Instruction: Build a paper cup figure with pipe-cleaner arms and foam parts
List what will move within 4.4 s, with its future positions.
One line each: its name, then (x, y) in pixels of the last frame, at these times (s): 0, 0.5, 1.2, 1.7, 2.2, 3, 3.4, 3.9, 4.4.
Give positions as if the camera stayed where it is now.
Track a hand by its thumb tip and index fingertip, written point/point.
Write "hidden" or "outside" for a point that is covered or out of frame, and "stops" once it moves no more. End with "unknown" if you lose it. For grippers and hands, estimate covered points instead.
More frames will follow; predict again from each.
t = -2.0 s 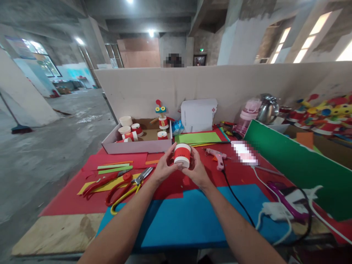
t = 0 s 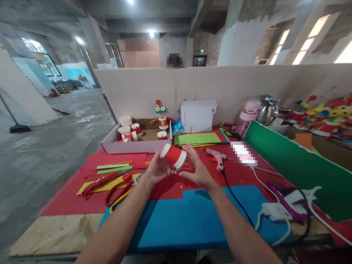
red and white paper cup with white disc: (173, 156) (180, 153) (178, 156) (182, 161) (186, 160) (187, 161) (184, 164) (176, 158) (178, 158)
left hand: (167, 149)/(176, 155) (168, 146)/(179, 152) (181, 163)/(174, 145) (185, 159)/(183, 157) (175, 150)/(184, 160) (176, 152)/(182, 163) (187, 162)/(187, 163) (179, 157)/(181, 152) (180, 158)/(181, 150)
right hand: (179, 172)/(185, 144) (182, 162)/(186, 150) (180, 160)/(182, 152) (174, 172)/(185, 145) (179, 167)/(186, 148) (179, 167)/(187, 151) (178, 170)/(182, 153) (194, 152)/(187, 146) (186, 159)/(182, 148)

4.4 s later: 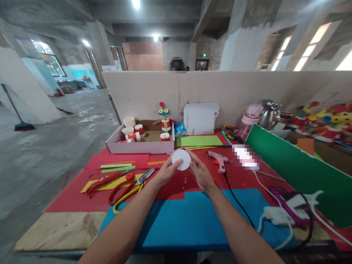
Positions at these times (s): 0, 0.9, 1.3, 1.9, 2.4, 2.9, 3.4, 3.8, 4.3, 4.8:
red and white paper cup with white disc: (181, 160) (183, 161) (183, 161) (181, 156) (185, 159) (181, 157) (180, 156) (177, 154) stops
pink hot glue gun: (219, 158) (219, 158) (219, 158) (219, 158) (219, 158) (219, 160) (225, 154) (215, 159) (211, 164) (210, 163)
left hand: (182, 159)/(183, 152) (185, 161)/(183, 149) (184, 162)/(182, 149) (180, 161)/(179, 143) (181, 163)/(186, 150) (181, 162)/(182, 147) (180, 162)/(180, 146) (178, 159)/(173, 142) stops
right hand: (189, 161)/(185, 150) (189, 159)/(185, 149) (189, 158)/(185, 149) (197, 153)/(189, 154) (197, 155)/(189, 156) (217, 164)/(219, 163) (223, 159)/(222, 159) (213, 161)/(215, 168) (211, 170)/(208, 173) (210, 168)/(211, 176)

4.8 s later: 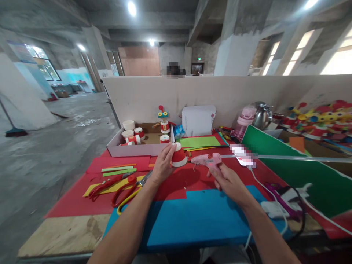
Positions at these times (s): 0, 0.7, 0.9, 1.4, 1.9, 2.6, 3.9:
pink hot glue gun: (210, 161) (210, 161) (210, 160) (208, 161) (206, 164) (204, 164) (196, 167)
right hand: (210, 167)/(211, 174) (210, 166)/(211, 173) (210, 166)/(211, 172) (209, 168)/(208, 172) (206, 170)/(206, 175) (204, 171)/(204, 173) (197, 172)/(196, 169)

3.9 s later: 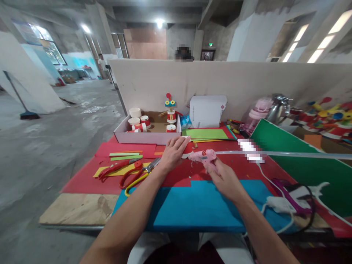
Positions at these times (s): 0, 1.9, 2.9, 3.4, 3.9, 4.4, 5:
red and white paper cup with white disc: (187, 148) (192, 149) (196, 150) (198, 150) (195, 150) (190, 152) (191, 156)
pink hot glue gun: (205, 158) (225, 164) (229, 164) (229, 164) (229, 164) (229, 164) (234, 154)
left hand: (185, 154)/(189, 137) (191, 155)/(194, 139) (181, 148)/(186, 152) (191, 150)/(184, 135) (195, 158)/(186, 133) (190, 161)/(184, 129) (190, 164)/(193, 137)
right hand: (205, 164)/(204, 160) (223, 160)/(227, 162) unknown

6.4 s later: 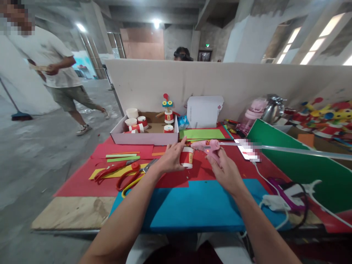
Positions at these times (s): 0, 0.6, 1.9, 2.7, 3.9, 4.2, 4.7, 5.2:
pink hot glue gun: (208, 147) (207, 148) (208, 148) (210, 149) (216, 149) (219, 150) (220, 150) (234, 150)
left hand: (186, 167)/(187, 134) (185, 167)/(187, 134) (189, 169)/(187, 135) (188, 169)/(187, 136) (188, 170)/(187, 136) (187, 169)/(186, 136) (186, 169)/(187, 137) (175, 159)/(181, 136)
right hand: (209, 155)/(208, 151) (207, 155)/(207, 149) (209, 156)/(209, 147) (211, 157)/(211, 148) (216, 157)/(216, 150) (219, 157)/(218, 150) (220, 158)/(219, 150) (226, 157)/(225, 157)

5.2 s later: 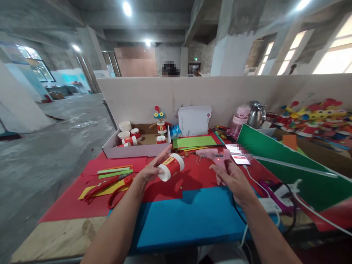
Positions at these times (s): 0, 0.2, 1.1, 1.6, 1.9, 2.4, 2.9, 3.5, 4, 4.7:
red and white paper cup with white disc: (171, 167) (166, 167) (167, 170) (167, 170) (167, 170) (167, 170) (167, 169) (166, 169) (165, 168) (165, 164)
pink hot glue gun: (217, 157) (217, 158) (206, 162) (205, 162) (205, 162) (205, 163) stops
left hand: (165, 169)/(172, 145) (159, 166)/(172, 149) (157, 170)/(173, 151) (158, 171)/(173, 151) (158, 171)/(173, 151) (157, 170)/(172, 151) (158, 169)/(173, 151) (158, 168)/(174, 151) (158, 166)/(173, 151) (157, 162)/(171, 147)
right hand: (212, 164)/(213, 164) (213, 165)/(211, 168) (206, 167)/(205, 176) (205, 167)/(205, 176) (204, 167)/(205, 176) (205, 169)/(205, 177) stops

